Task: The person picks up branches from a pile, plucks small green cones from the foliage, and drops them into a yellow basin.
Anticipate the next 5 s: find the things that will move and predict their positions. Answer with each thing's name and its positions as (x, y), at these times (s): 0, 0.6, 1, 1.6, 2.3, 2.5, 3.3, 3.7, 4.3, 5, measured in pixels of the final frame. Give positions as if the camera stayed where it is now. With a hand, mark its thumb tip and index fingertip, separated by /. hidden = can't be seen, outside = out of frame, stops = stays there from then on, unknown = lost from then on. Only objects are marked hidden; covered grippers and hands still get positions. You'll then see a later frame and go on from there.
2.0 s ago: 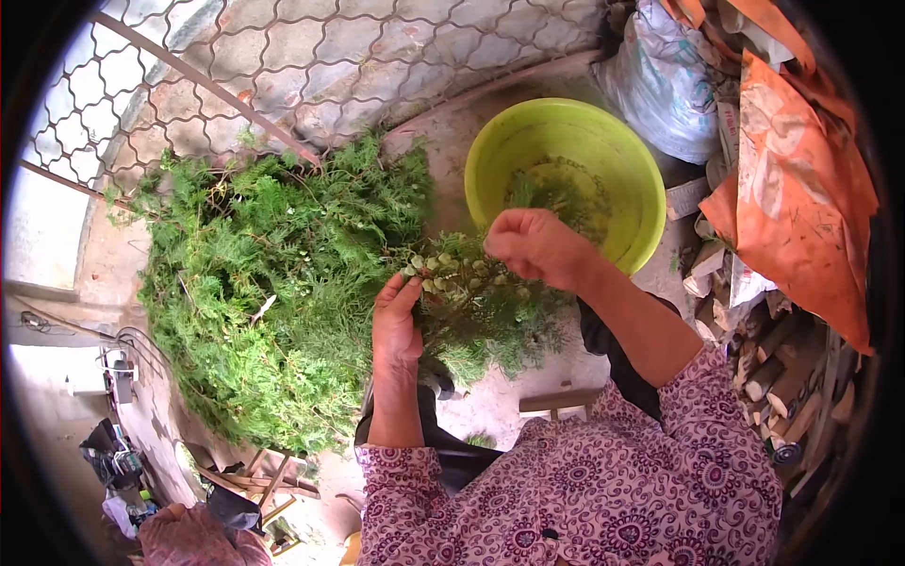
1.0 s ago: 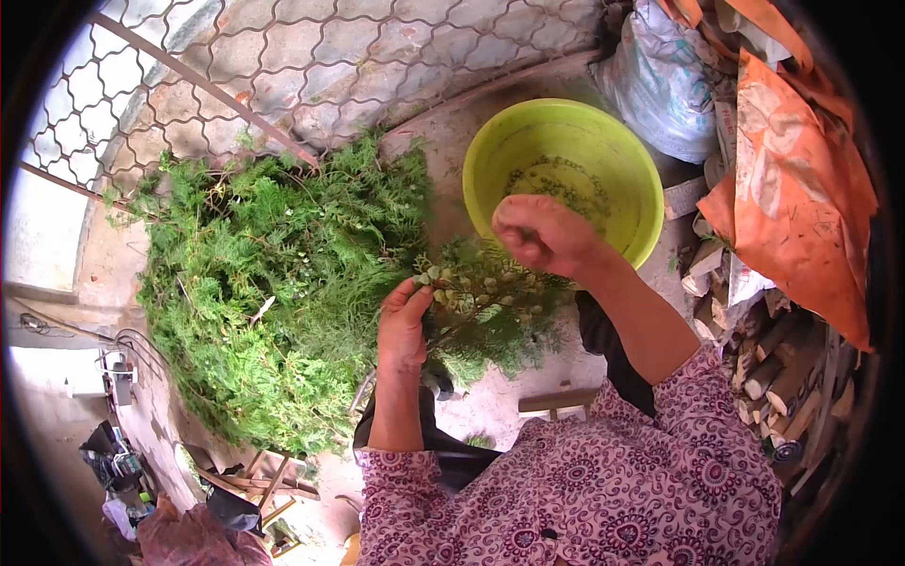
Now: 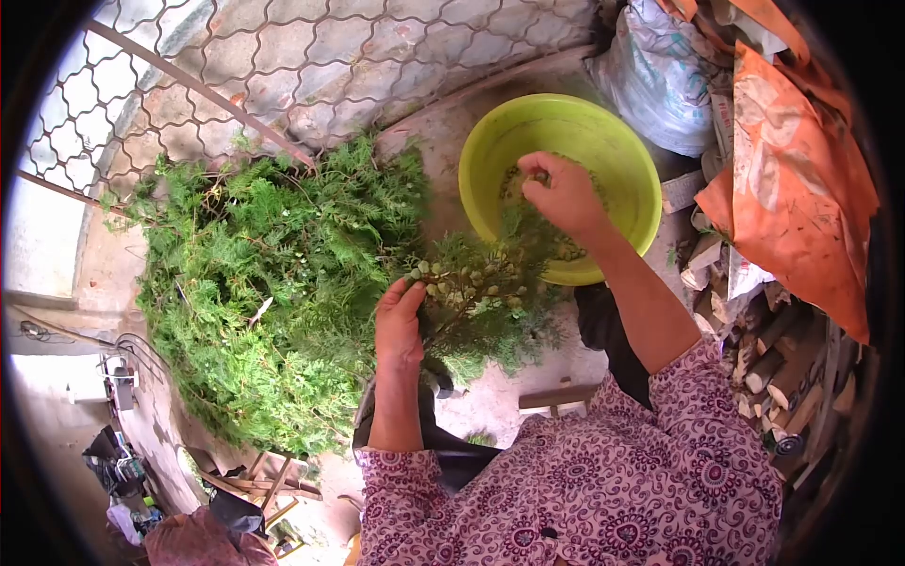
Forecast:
left hand: (420, 284)/(422, 274) (444, 279)/(450, 271) (447, 286)/(455, 277) (455, 287)/(462, 281) (459, 294)/(465, 286) (454, 296)/(460, 288) (466, 301)/(472, 294) (447, 281)/(449, 280) (449, 270)/(454, 275) (450, 272)/(454, 278)
right hand: (523, 185)/(524, 179) (474, 279)/(471, 262) (484, 240)/(484, 241) (468, 278)/(470, 268) (462, 282)/(465, 275) (460, 275)/(466, 281) (466, 282)/(464, 282) (519, 197)/(517, 181) (472, 289)/(472, 274) (462, 283)/(460, 272)

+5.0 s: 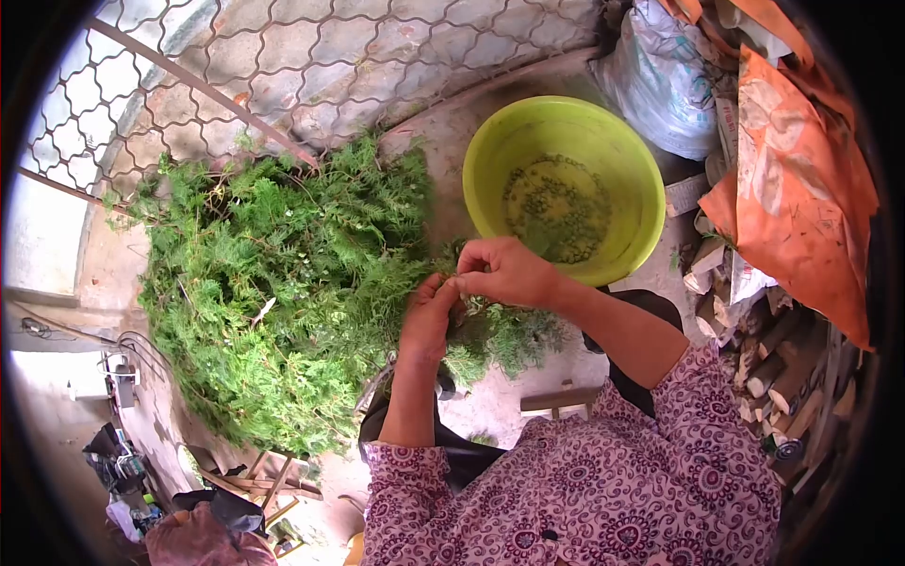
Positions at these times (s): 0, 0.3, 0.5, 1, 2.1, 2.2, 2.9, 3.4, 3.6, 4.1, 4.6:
green cypress branch with cones: (478, 304) (476, 304) (471, 305) (475, 307) (478, 304) (473, 303) (448, 245) (455, 240) (460, 244) (449, 255) (442, 264)
left hand: (454, 276)/(457, 282) (440, 268)/(443, 274) (441, 270)/(444, 274) (447, 273)/(445, 281) (421, 289)/(430, 294) (412, 289)/(420, 294) (327, 295)/(349, 301) (354, 262)/(363, 261) (377, 258)/(355, 244) (439, 272)/(441, 253) (442, 279)/(442, 255)
right hand: (466, 287)/(464, 276) (472, 282)/(470, 271) (462, 295)/(462, 276) (471, 262)/(470, 269) (490, 266)/(477, 246) (487, 251)/(476, 230) (457, 273)/(468, 250) (448, 253)/(445, 227) (454, 248)/(455, 220) (454, 266)/(447, 253) (453, 276)/(450, 265)

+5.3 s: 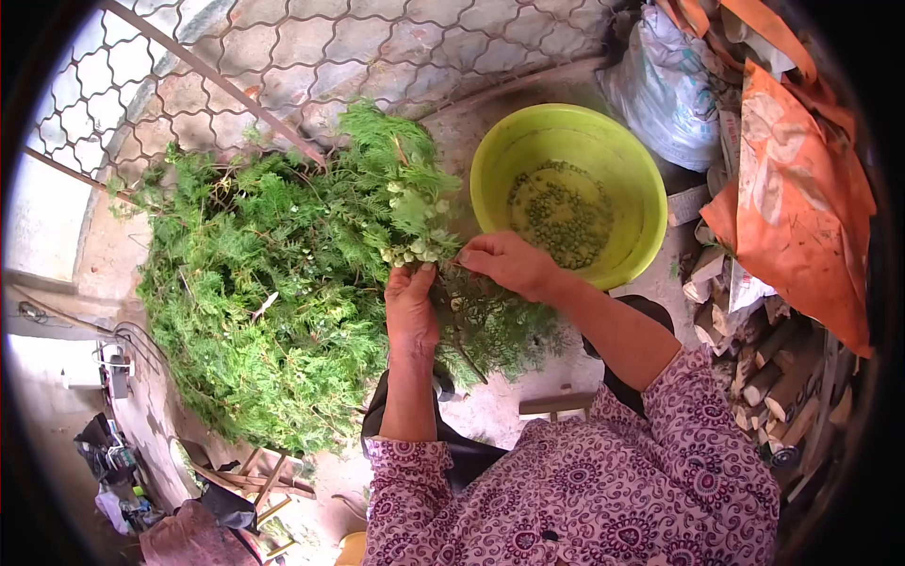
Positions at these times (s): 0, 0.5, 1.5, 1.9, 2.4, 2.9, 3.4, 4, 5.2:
green cypress branch with cones: (436, 260) (437, 260) (468, 261) (492, 266) (491, 276) stops
left hand: (433, 266)/(426, 246) (431, 268)/(424, 257) (446, 281)/(436, 275) (468, 284)/(462, 276) (467, 288)/(463, 279) (465, 285)/(463, 278) (470, 284)/(472, 284) (466, 283)/(473, 281) (475, 280)/(480, 269)
right hand: (462, 267)/(462, 267) (455, 287)/(464, 276) (534, 189)/(535, 189) (497, 281)/(502, 261) (492, 263)/(489, 260) (488, 277)/(489, 266) (486, 295)/(494, 270) (484, 297)/(495, 279) (493, 288)/(495, 273)

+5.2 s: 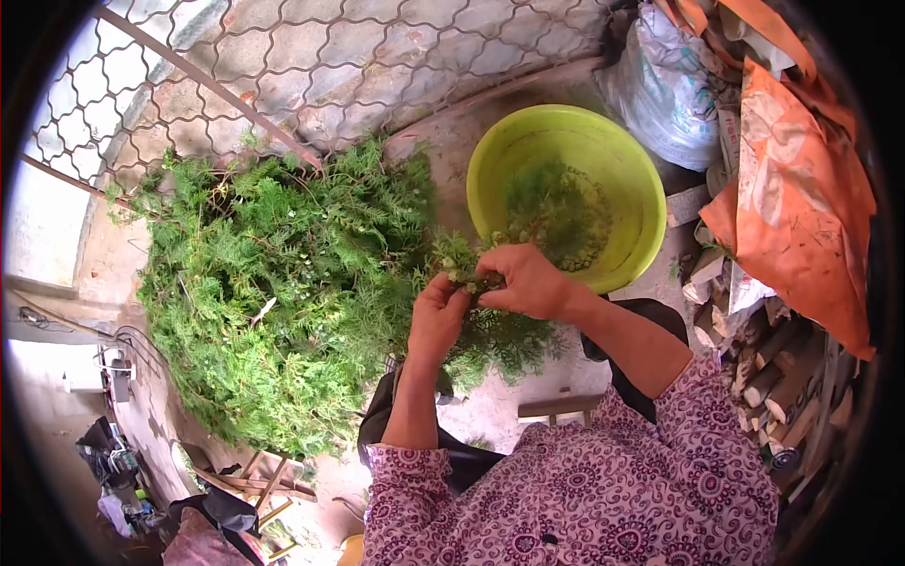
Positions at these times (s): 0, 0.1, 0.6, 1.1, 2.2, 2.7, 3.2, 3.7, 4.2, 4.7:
green cypress branch with cones: (484, 283) (485, 283) (487, 288) (488, 292) (497, 296) (499, 305) (499, 308) (501, 306) (497, 306) (473, 278)
left hand: (469, 287)/(474, 276) (471, 288)/(478, 277) (477, 294)/(484, 284) (473, 293)/(480, 284) (473, 294)/(478, 295) (471, 293)/(475, 290) (467, 292)/(471, 288) (473, 294)/(476, 290) (471, 285)/(474, 283) (415, 281)/(417, 272)
right hand: (487, 296)/(489, 280) (487, 296)/(488, 279) (494, 294)/(494, 303) (478, 292)/(486, 296) (477, 290)/(489, 280) (479, 286)/(482, 282) (487, 294)/(489, 293) (481, 278)/(483, 269) (478, 264)/(482, 258) (574, 157)/(574, 150)

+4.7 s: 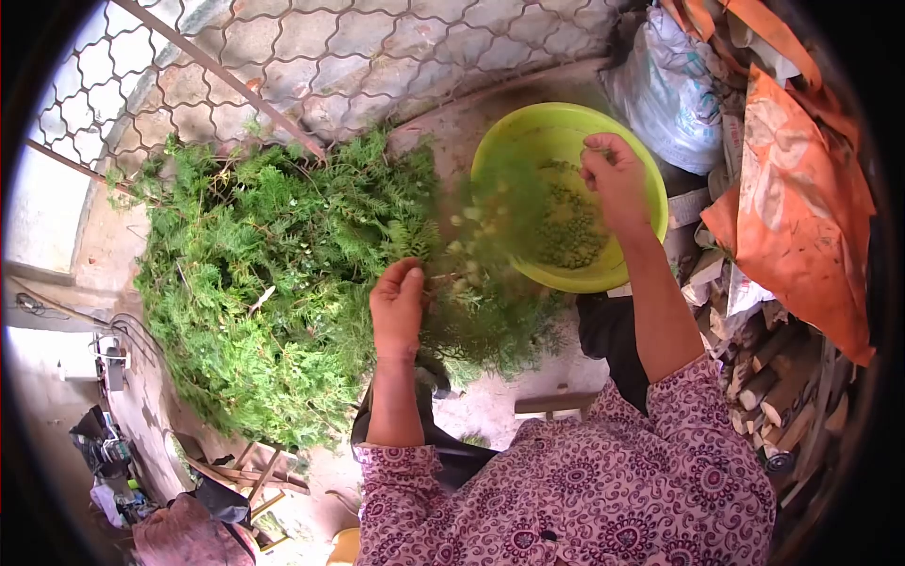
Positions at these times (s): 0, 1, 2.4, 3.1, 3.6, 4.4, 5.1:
green cypress branch with cones: (478, 269) (486, 248) (478, 256) (465, 260) (453, 259) (458, 268) (447, 272)
left hand: (420, 269)/(422, 261) (448, 247)/(439, 236) (482, 267)/(479, 244) (456, 258)/(457, 257) (450, 256)/(449, 256) (453, 263)/(449, 259) (443, 266)/(437, 269)
right hand: (583, 152)/(583, 145) (500, 195)/(499, 191) (482, 228)/(477, 219) (494, 210)/(492, 208) (477, 256)/(487, 255) (477, 271)/(480, 273) (508, 244)/(515, 236)

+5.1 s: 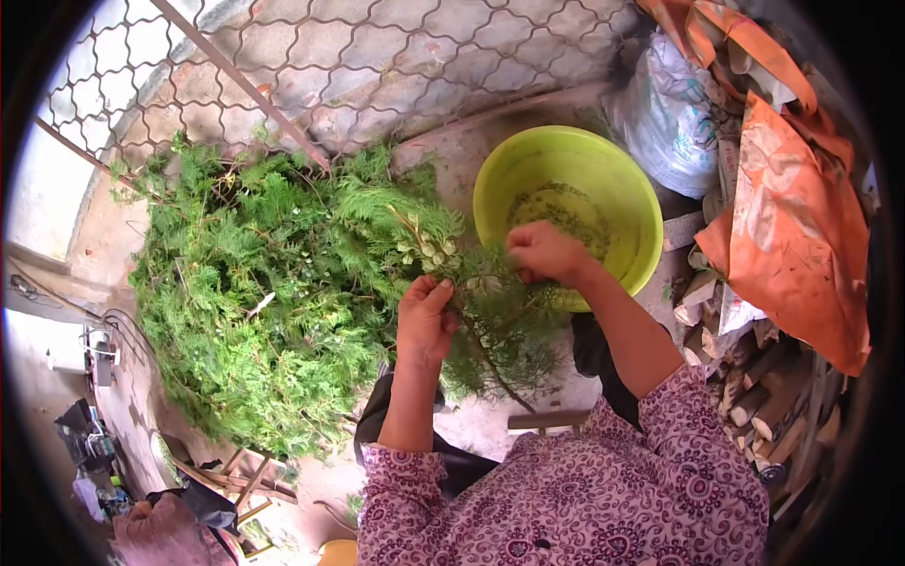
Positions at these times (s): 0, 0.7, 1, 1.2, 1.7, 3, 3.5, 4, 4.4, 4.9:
green cypress branch with cones: (452, 286) (443, 287) (446, 288) (450, 290) (461, 287) (441, 276) (449, 275) (457, 273) (460, 274) (476, 274)
right hand: (511, 262)/(518, 254) (499, 253)/(488, 250) (496, 263)/(487, 262) (494, 271)/(486, 276) (479, 300)/(468, 280) (475, 298)/(486, 308) (482, 311)/(487, 316) (547, 222)/(549, 222) (538, 235)/(540, 227) (496, 281)/(490, 274)

